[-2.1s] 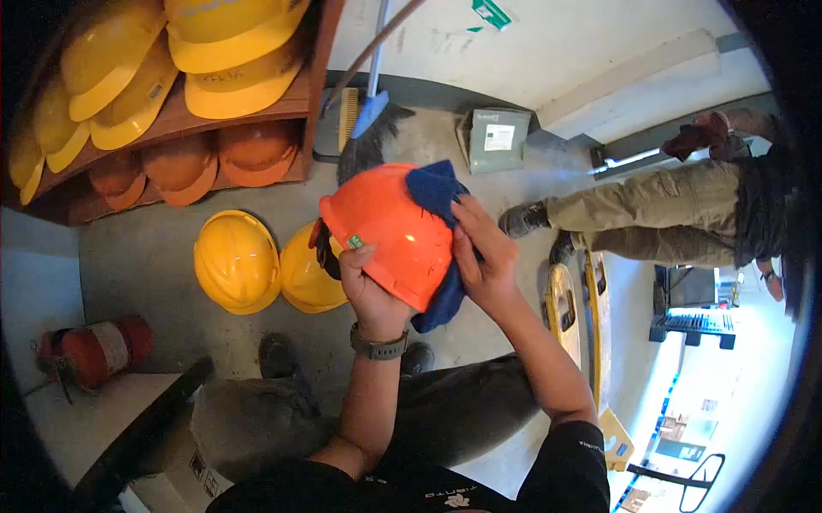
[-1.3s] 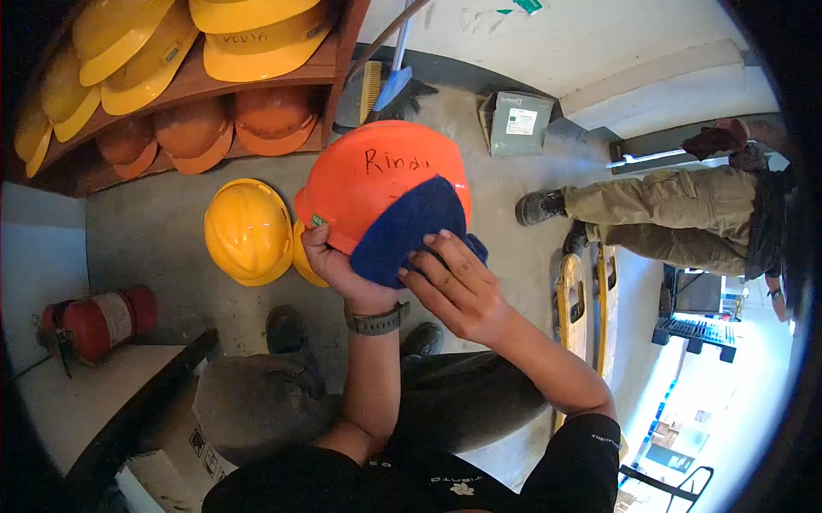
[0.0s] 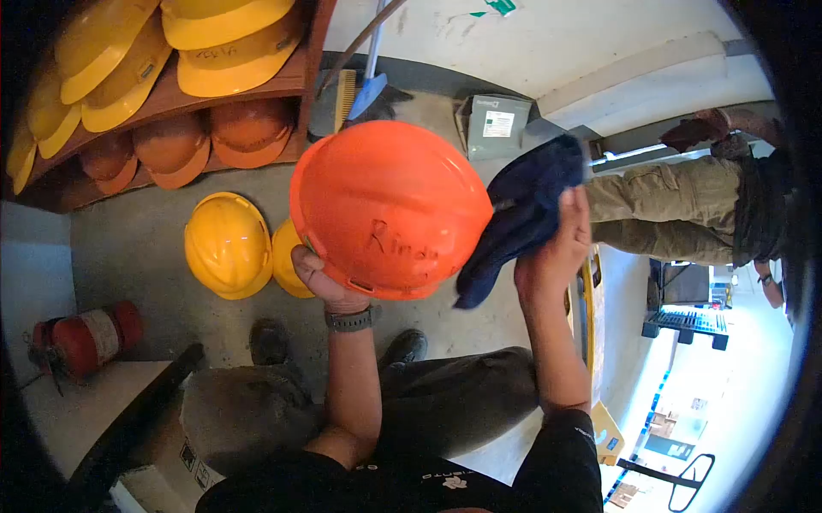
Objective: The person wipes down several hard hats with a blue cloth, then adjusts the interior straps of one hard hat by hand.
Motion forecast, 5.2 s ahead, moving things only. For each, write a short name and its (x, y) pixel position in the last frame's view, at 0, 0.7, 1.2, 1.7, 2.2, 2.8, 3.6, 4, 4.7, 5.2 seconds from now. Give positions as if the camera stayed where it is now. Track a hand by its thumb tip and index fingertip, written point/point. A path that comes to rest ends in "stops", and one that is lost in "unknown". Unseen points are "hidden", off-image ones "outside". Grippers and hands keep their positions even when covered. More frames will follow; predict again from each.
orange hard hat: (389, 209) (436, 266) (430, 276) (436, 260) (411, 246) (411, 205) (450, 220) (441, 215) (450, 203) (404, 206)
blue cloth: (524, 212) (464, 213) (428, 207) (474, 210) (481, 200) (490, 201) (516, 230) (520, 233) (499, 214) (440, 247)
left hand: (304, 264)/(317, 201) (395, 308)/(411, 258) (418, 272)/(425, 246) (396, 302)/(410, 253) (349, 263)/(367, 210) (377, 317)/(375, 259) (465, 289)/(475, 267) (469, 287)/(480, 267) (465, 281)/(482, 247) (362, 212)/(406, 188)
right hand: (566, 195)/(560, 176) (473, 215)/(459, 186) (451, 237)/(440, 214) (491, 211)/(469, 203) (486, 215)/(467, 197) (498, 207)/(479, 189) (512, 231)/(513, 210) (513, 228)/(526, 209) (494, 224)/(509, 202) (442, 264)/(447, 228)

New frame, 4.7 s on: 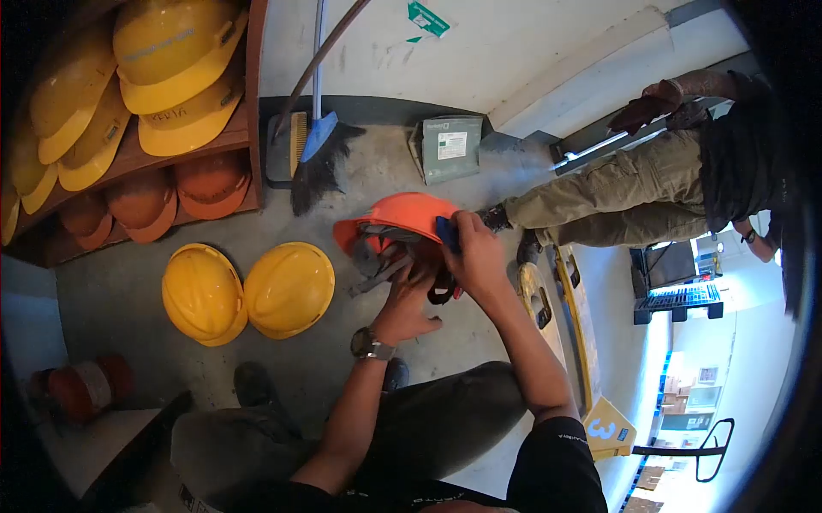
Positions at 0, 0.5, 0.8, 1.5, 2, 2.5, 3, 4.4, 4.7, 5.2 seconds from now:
orange hard hat: (399, 231) (351, 240) (365, 234) (386, 242) (360, 248) (350, 241) (352, 238) (385, 251) (425, 273) (386, 243)
blue cloth: (447, 233) (390, 274) (438, 280) (377, 271) (378, 288) (374, 287) (374, 290) (415, 268) (457, 281) (399, 265)
left hand: (427, 304)/(438, 268) (311, 251)/(352, 222) (320, 255)/(358, 226) (331, 255)/(376, 239) (312, 251)/(346, 226) (300, 257)/(332, 226) (311, 267)/(362, 236) (377, 286)/(386, 265) (437, 293)/(427, 299) (411, 294)/(412, 287)
right hand: (444, 244)/(455, 220) (396, 290)/(393, 255) (453, 231)/(451, 217) (387, 304)/(372, 267) (398, 317)/(377, 288) (395, 316)/(371, 279) (393, 322)/(367, 286) (410, 242)/(414, 204) (441, 208)/(425, 221) (381, 286)/(408, 220)

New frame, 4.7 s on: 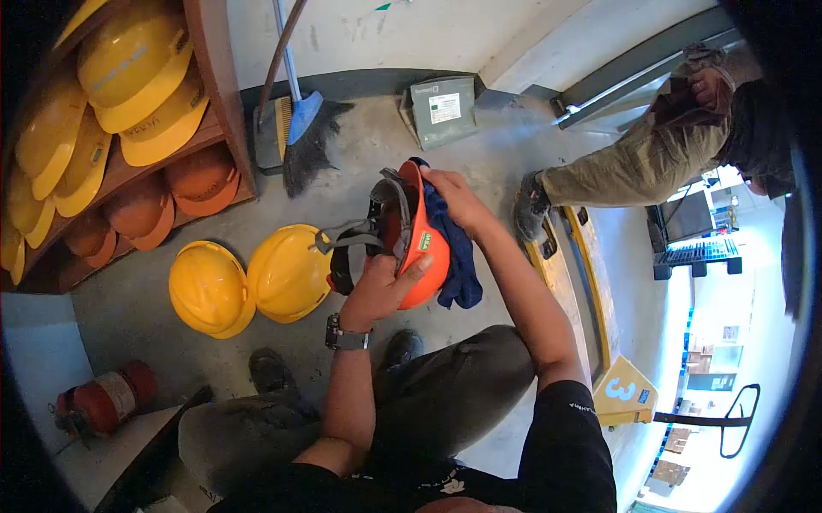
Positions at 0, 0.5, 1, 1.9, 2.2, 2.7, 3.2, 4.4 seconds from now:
orange hard hat: (414, 237) (372, 212) (440, 264) (371, 239) (357, 222) (360, 222) (351, 213) (398, 242)
blue cloth: (452, 244) (380, 232) (469, 246) (399, 249) (365, 234) (384, 241) (425, 213) (408, 187)
left hand: (426, 258)/(421, 265) (403, 261)/(405, 254) (432, 277)/(421, 296) (358, 237)/(379, 262) (329, 237)/(364, 220) (350, 237)/(368, 254) (295, 234)/(318, 201) (368, 264)/(351, 224)
right hand: (425, 169)/(412, 184) (363, 255)/(384, 184) (438, 169)/(421, 187) (389, 220)/(386, 197) (375, 259)/(367, 232) (379, 214)/(374, 193) (438, 182)/(425, 167) (374, 288)/(345, 249)

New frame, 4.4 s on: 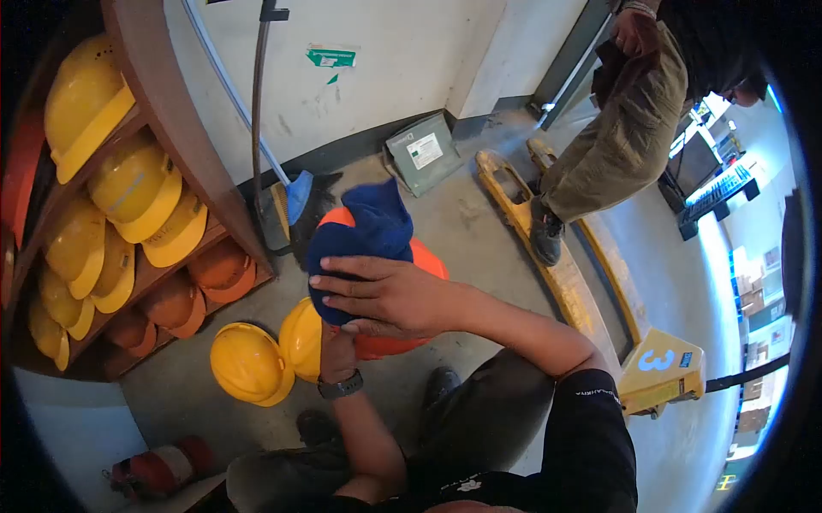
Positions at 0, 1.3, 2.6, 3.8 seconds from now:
orange hard hat: (383, 289) (392, 309) (328, 298) (345, 297)
blue cloth: (362, 244) (366, 223) (339, 271) (351, 256)
left hand: (358, 312)/(343, 283) (387, 317)/(372, 301) (289, 299)/(322, 274) (300, 301)/(313, 282)
right hand: (355, 330)/(326, 304) (367, 227)/(370, 227) (366, 319)/(356, 303) (347, 229)/(341, 238)

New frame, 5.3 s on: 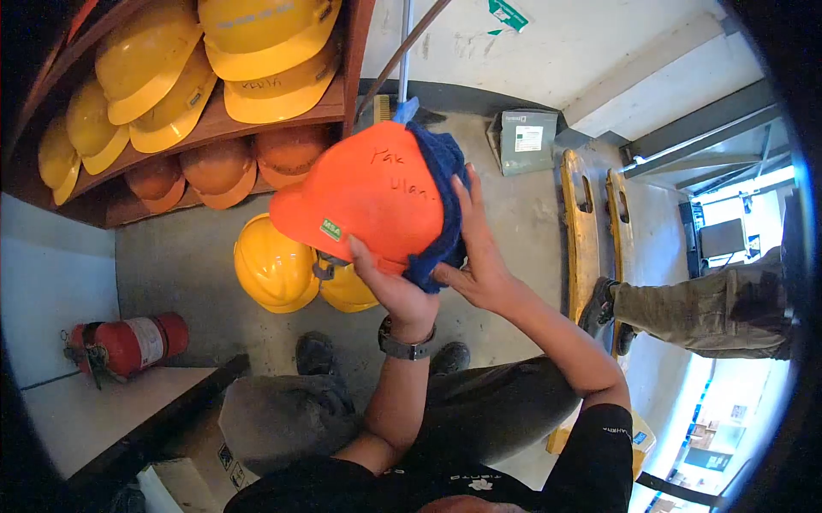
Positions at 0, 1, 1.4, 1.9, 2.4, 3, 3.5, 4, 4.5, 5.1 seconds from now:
orange hard hat: (369, 199) (469, 229) (472, 231) (486, 234) (401, 211) (406, 196) (503, 220) (517, 209) (503, 211) (507, 189)
blue cloth: (439, 205) (542, 226) (547, 227) (541, 218) (451, 193) (466, 208) (545, 213) (595, 170) (578, 190) (566, 176)
left hand: (341, 243)/(358, 198) (398, 252)/(415, 217) (404, 253)/(419, 217) (422, 223)/(454, 202) (339, 232)/(365, 199) (350, 226)/(376, 189) (506, 275)/(495, 246) (539, 276)/(524, 261) (538, 277)/(517, 247) (536, 209)/(524, 193)
right hand: (424, 267)/(458, 176) (535, 190)/(511, 178) (549, 199)/(531, 170) (556, 237)/(546, 191) (472, 288)/(479, 258) (458, 265)/(470, 213) (555, 184)/(534, 182) (603, 179)/(581, 175) (574, 201)/(582, 188) (556, 202)/(572, 181)

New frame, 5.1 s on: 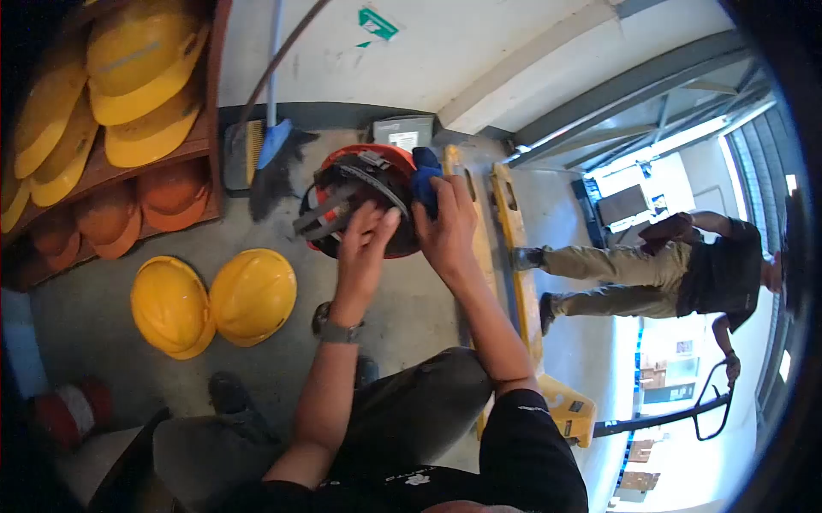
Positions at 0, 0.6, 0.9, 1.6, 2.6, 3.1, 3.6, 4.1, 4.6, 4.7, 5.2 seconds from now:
orange hard hat: (365, 200) (369, 181) (356, 179) (345, 326) (360, 332) (363, 334) (377, 330) (381, 330) stops
blue cloth: (425, 177) (448, 185) (439, 201) (388, 282) (330, 335) (348, 352) (377, 355) (395, 334) (377, 323) (375, 324) (385, 316)
left hand: (394, 215)/(384, 201) (400, 250)/(378, 234) (361, 253)/(353, 239) (308, 293)/(316, 281) (327, 307)/(336, 302) (332, 311)/(336, 320) (352, 317)/(354, 324) (355, 327)/(357, 328) (356, 333)/(363, 328) (359, 333)/(363, 329) (351, 327)/(361, 322)
right hand: (418, 204)/(431, 180) (436, 189)/(450, 185) (428, 199)/(440, 203) (397, 265)/(400, 265) (335, 308)/(331, 304) (346, 357)/(339, 353) (366, 352)/(359, 352) (398, 320)/(398, 306) (390, 318)/(385, 310) (392, 323)/(387, 316) (386, 313)/(382, 307)

